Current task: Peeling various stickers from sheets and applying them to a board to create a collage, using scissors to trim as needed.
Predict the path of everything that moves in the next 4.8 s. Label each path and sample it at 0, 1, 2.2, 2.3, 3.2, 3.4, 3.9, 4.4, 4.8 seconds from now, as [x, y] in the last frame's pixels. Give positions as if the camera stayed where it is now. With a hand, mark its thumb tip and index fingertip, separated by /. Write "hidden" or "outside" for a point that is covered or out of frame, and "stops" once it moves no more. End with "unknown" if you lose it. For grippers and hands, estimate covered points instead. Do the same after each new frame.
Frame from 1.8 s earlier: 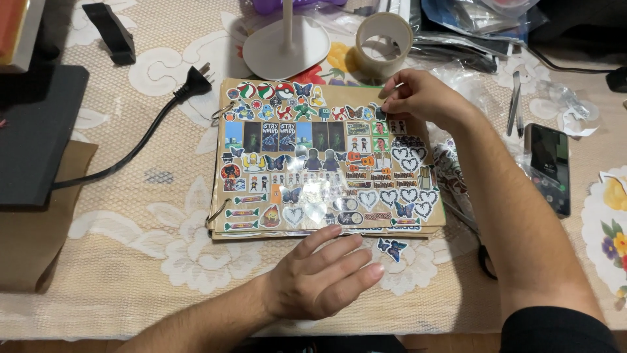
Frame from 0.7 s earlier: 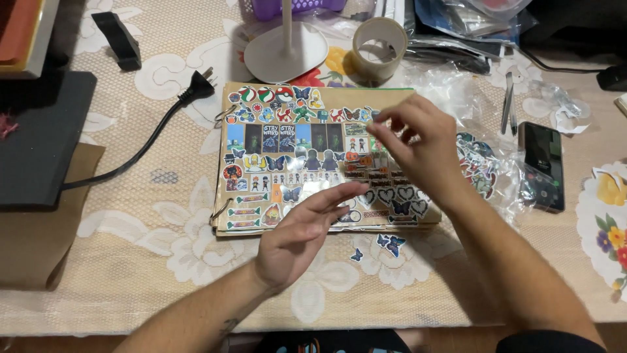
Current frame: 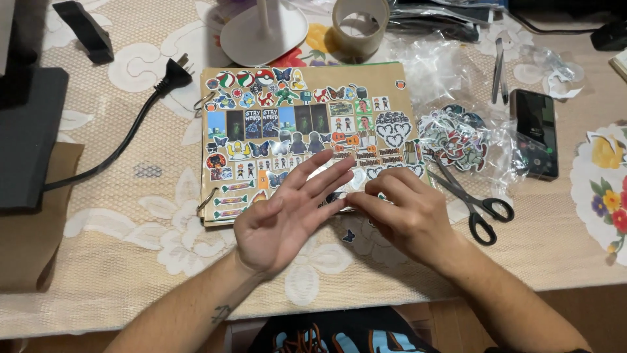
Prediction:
small blue butterfly sticker: [349, 236] [350, 235] [362, 244] [364, 246] [364, 248] [362, 247] [359, 243] [395, 175] [415, 136]
left hand: [283, 206]/[332, 154] [334, 212]/[320, 156] [349, 250]/[345, 248] [345, 268]/[343, 267] [346, 268]/[340, 271] [348, 261]/[341, 268] [352, 243]/[342, 241] [350, 245]/[348, 240] [350, 229]/[338, 212]
right hand: [357, 202]/[350, 195] [349, 244]/[355, 214] [368, 246]/[374, 240] [372, 248]/[377, 242] [371, 246]/[364, 239] [369, 244]/[364, 239] [360, 240]/[363, 234] [364, 241]/[365, 241] [420, 137]/[420, 139]

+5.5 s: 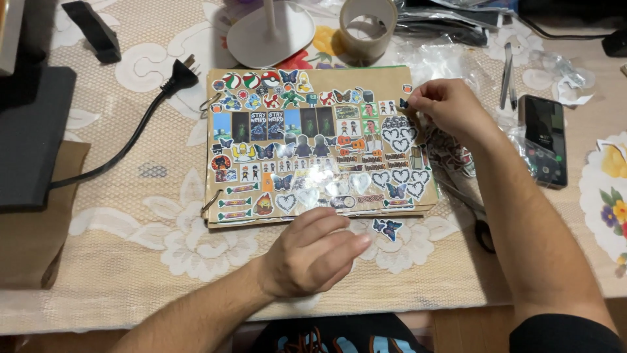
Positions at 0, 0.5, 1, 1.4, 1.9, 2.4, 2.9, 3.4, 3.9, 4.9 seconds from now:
small blue butterfly sticker: [404, 103] [337, 83] [318, 87] [303, 89] [317, 144] [387, 145] [282, 194] [265, 163] [272, 164] [284, 167]
left hand: [350, 251]/[364, 241] [357, 249]/[369, 244] [359, 260]/[367, 254] [361, 261]/[368, 256] [371, 272]/[377, 270] [248, 163]/[232, 111] [279, 196]/[260, 137] [260, 166]/[231, 118] [256, 185]/[243, 111] [258, 190]/[256, 117]
right hand: [410, 100]/[407, 109] [342, 77]/[342, 84] [321, 81]/[323, 89] [305, 82]/[308, 90] [317, 136]/[321, 143] [394, 148]/[393, 152] [292, 193]/[294, 196] [295, 168]/[294, 157] [293, 188]/[294, 173] [293, 177]/[285, 159]

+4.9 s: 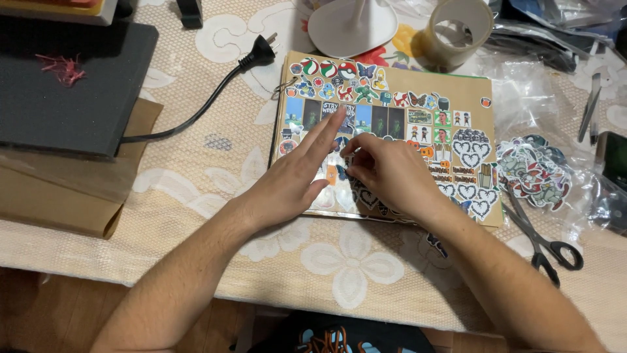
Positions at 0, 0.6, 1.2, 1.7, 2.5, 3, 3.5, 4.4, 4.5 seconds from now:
small blue butterfly sticker: [347, 162] [343, 171] hidden hidden hidden hidden [358, 153] [342, 188] [342, 189]
left hand: [321, 180]/[346, 107] [323, 181]/[349, 108] [320, 182]/[349, 107] [322, 183]/[347, 105] [325, 186]/[344, 107] [324, 183]/[347, 109] [323, 181]/[327, 107] [337, 188]/[336, 108] [336, 187]/[336, 109]
right hand: [354, 173]/[348, 154] [351, 180]/[353, 169] [357, 201]/[358, 197] [359, 203]/[362, 200] [355, 202]/[358, 201] [350, 201]/[349, 196] [367, 156]/[372, 141] [347, 189]/[349, 188] [346, 191]/[348, 189]

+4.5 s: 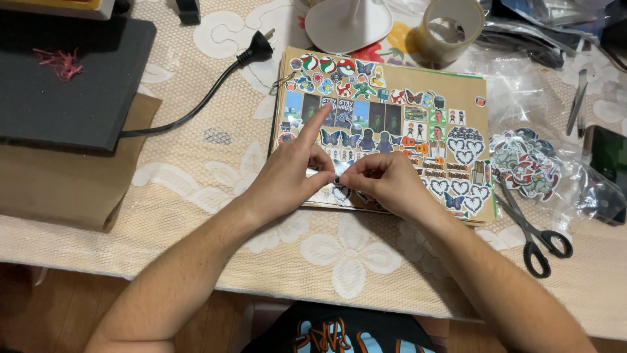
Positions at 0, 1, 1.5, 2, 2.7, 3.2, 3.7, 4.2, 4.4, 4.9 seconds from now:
small blue butterfly sticker: [338, 179] [335, 182] hidden hidden [380, 186] stops
strip of clear tape: hidden hidden hidden hidden [462, 227] [486, 212] [498, 239] [504, 250] [515, 247] [512, 257]
left hand: [332, 179]/[331, 101] [328, 177]/[328, 106] [328, 176]/[323, 101] [339, 191]/[357, 128] [432, 277]/[459, 221] [466, 225]/[474, 202] [517, 277]/[525, 264] [522, 267]/[525, 268] [522, 291]/[526, 263] [491, 251]/[521, 190]
right hand: [342, 184]/[344, 182] [340, 180]/[346, 175] [349, 171]/[355, 156] [493, 195]/[501, 186] [465, 234]/[460, 212] [516, 221]/[516, 219] [500, 240]/[488, 238] [500, 243]/[492, 250] [512, 249]/[506, 249] [511, 262]/[522, 255]

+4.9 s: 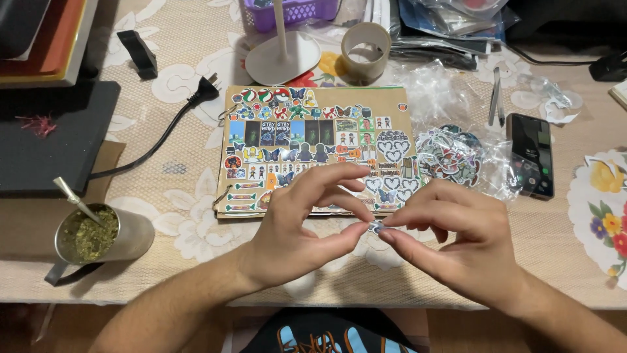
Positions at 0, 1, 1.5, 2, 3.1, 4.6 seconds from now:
black-handled scissors: [445, 215] [445, 215] [445, 215] [445, 215] [399, 255] [404, 269]
strip of clear tape: [376, 227] [387, 221] [385, 225] [372, 203] [385, 216] [384, 200]
left hand: [366, 226]/[361, 171] [375, 246]/[376, 199] [378, 229]/[380, 215] [368, 209]/[368, 203] [376, 220]/[382, 211] [364, 211]/[372, 198]
right hand: [382, 233]/[386, 225] [390, 230]/[399, 226] [390, 229]/[397, 224] [461, 221]/[462, 191] [373, 294]/[391, 265] [404, 325]/[393, 304]

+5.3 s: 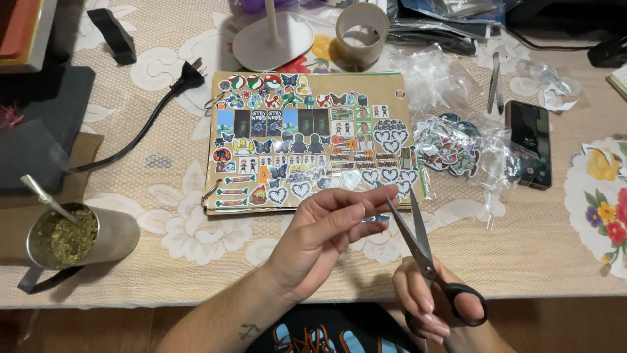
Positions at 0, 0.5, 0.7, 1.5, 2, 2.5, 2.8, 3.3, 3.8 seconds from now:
black-handled scissors: [428, 267] [443, 273] [454, 264] [397, 264] [401, 271] [404, 270] [515, 216] [478, 192] [478, 195]
strip of clear tape: [392, 196] [403, 211] [403, 209] [382, 219] [380, 209] [363, 206] hidden hidden hidden
left hand: [362, 213]/[369, 208] [372, 238]/[378, 233] [370, 234]/[379, 226] [376, 225]/[379, 219] [371, 220]/[373, 208] [358, 215]/[360, 202] [336, 207]/[338, 196] [332, 202]/[333, 192] [324, 173]/[327, 169]
right hand: [476, 307]/[427, 310] [504, 282]/[467, 321] [515, 279]/[467, 307] [369, 290]/[386, 264] [373, 307]/[386, 285] [435, 308]/[398, 309] [491, 246]/[484, 226] [473, 219]/[477, 199] [379, 227]/[388, 213]

